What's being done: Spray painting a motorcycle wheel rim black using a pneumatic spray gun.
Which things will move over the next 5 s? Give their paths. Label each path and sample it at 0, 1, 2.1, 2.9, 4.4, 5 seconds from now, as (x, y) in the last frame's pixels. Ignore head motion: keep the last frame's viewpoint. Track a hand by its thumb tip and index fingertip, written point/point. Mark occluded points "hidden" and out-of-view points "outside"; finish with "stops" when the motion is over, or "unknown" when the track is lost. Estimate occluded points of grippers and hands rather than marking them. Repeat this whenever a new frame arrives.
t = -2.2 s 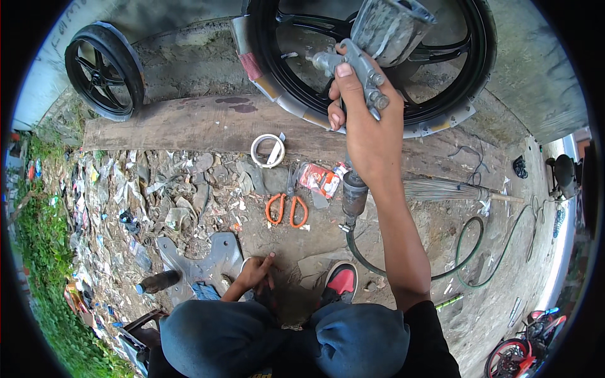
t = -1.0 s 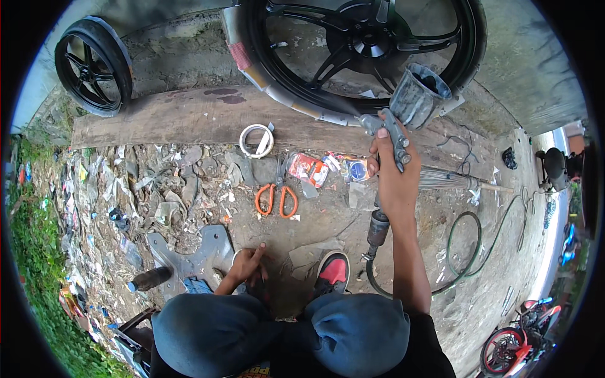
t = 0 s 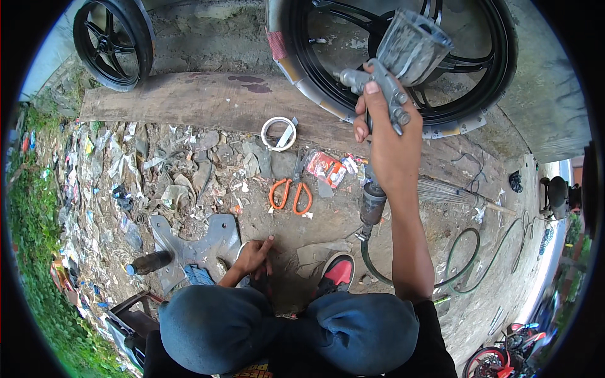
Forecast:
grey pneumatic spray gun with paint cup: (386, 85) (426, 154) (435, 156) (522, 171) (539, 133) (513, 162)
left hand: (271, 237)/(277, 253) (268, 236)/(274, 252) (268, 236)/(274, 251) (265, 236)/(271, 250) (259, 236)/(259, 250) (261, 236)/(264, 249)
right hand: (369, 84)/(364, 72) (415, 151)/(415, 142) (425, 153)/(422, 144) (516, 162)/(516, 149) (536, 127)/(533, 109) (508, 152)/(507, 139)

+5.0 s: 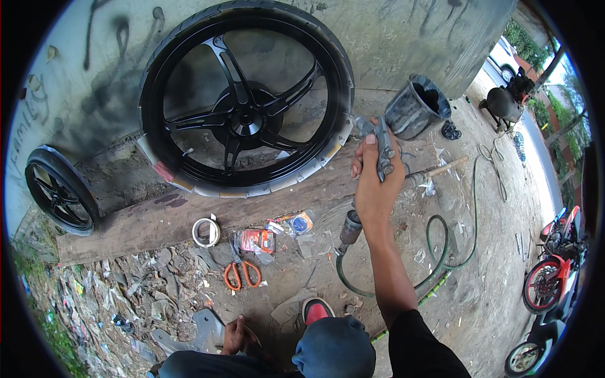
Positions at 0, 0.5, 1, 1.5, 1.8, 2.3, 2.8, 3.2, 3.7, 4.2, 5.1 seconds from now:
grey pneumatic spray gun with paint cup: (386, 138) (385, 115) (379, 172) (387, 96) (357, 53) (379, 51) (403, 105) (386, 154) (369, 154) (380, 124) (381, 158)
right hand: (370, 136)/(369, 122) (369, 119)/(369, 99) (366, 172)/(370, 158) (372, 95)/(369, 82) (339, 50)/(333, 40) (363, 46)/(352, 40) (394, 104)/(386, 97) (375, 152)/(369, 144) (356, 157)/(359, 146) (364, 125)/(360, 110) (373, 159)/(361, 141)

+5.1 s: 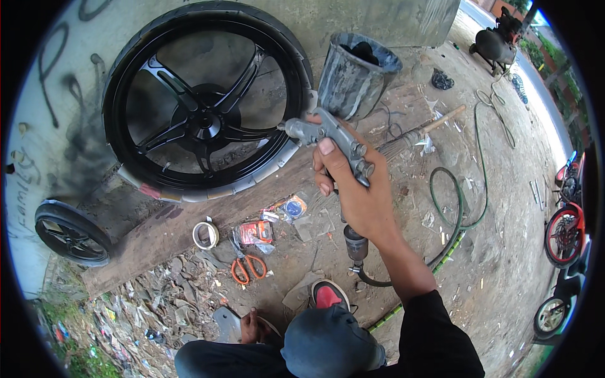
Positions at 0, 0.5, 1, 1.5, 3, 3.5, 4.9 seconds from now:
grey pneumatic spray gun with paint cup: (336, 132) (337, 121) (332, 127) (325, 151) (273, 192) (287, 175) (285, 170)
right hand: (322, 137)/(312, 118) (325, 129)/(315, 113) (314, 140)/(306, 120) (307, 163)/(304, 141) (265, 205)/(265, 182) (274, 187)/(274, 163) (270, 186)/(271, 160)

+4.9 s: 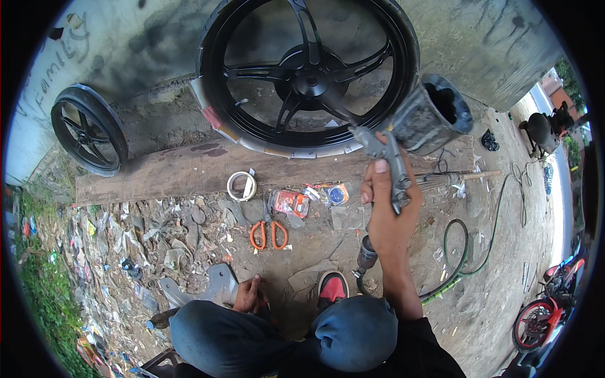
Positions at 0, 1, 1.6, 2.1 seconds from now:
grey pneumatic spray gun with paint cup: (394, 156) (381, 158) (402, 164) (459, 141)
right hand: (380, 163)/(380, 143) (365, 165)/(367, 145) (388, 169)/(388, 147) (446, 142)/(441, 125)

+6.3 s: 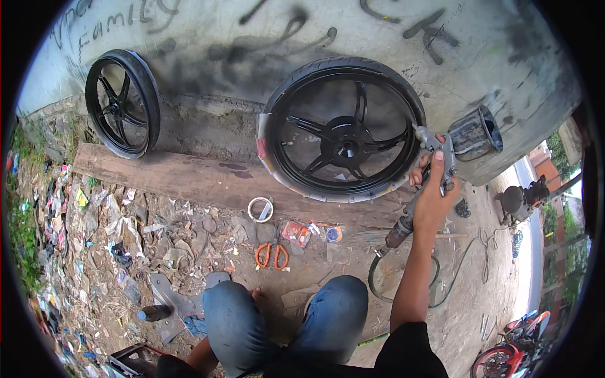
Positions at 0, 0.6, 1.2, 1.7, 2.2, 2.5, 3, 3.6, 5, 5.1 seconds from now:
grey pneumatic spray gun with paint cup: (444, 151) (395, 127) (340, 158) (338, 193) (304, 264) (343, 252) (391, 256) (507, 314) hidden hidden
right hand: (440, 151)/(434, 138) (388, 130)/(382, 117) (332, 163)/(326, 152) (329, 203)/(327, 190) (294, 282)/(294, 272) (330, 269)/(337, 251) (377, 273)/(386, 260) (498, 333)/(496, 310) unknown

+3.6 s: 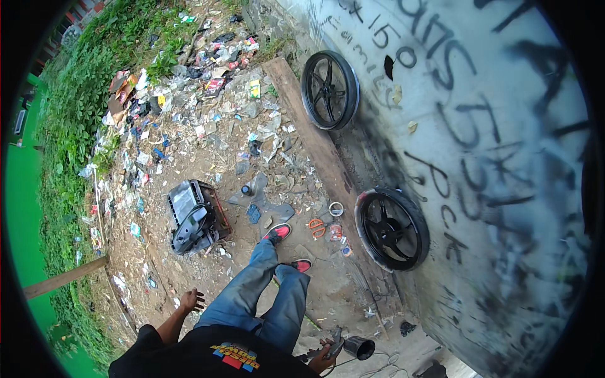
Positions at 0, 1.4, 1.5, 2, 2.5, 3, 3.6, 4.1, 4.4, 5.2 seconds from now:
grey pneumatic spray gun with paint cup: (338, 347) (265, 272) (258, 260) (280, 150) (313, 80) (265, 47) (209, 10) (205, 11) (243, 39) (315, 111)
left hand: (194, 287)/(202, 295) (168, 271)/(179, 271) (166, 264)/(177, 265) (153, 184)/(161, 188) (201, 80)/(206, 87) (223, 49)/(226, 56) (227, 31)/(229, 39) (227, 31)/(229, 40) (226, 43)/(226, 52) (288, 123)/(294, 131)
right hand: (328, 344)/(339, 341) (248, 284)/(263, 267) (243, 271)/(258, 253) (268, 163)/(281, 149) (292, 85)/(306, 78) (246, 48)/(264, 45) (194, 19)/(208, 13) (187, 19)/(203, 15) (226, 40)/(242, 37) (305, 108)/(317, 111)

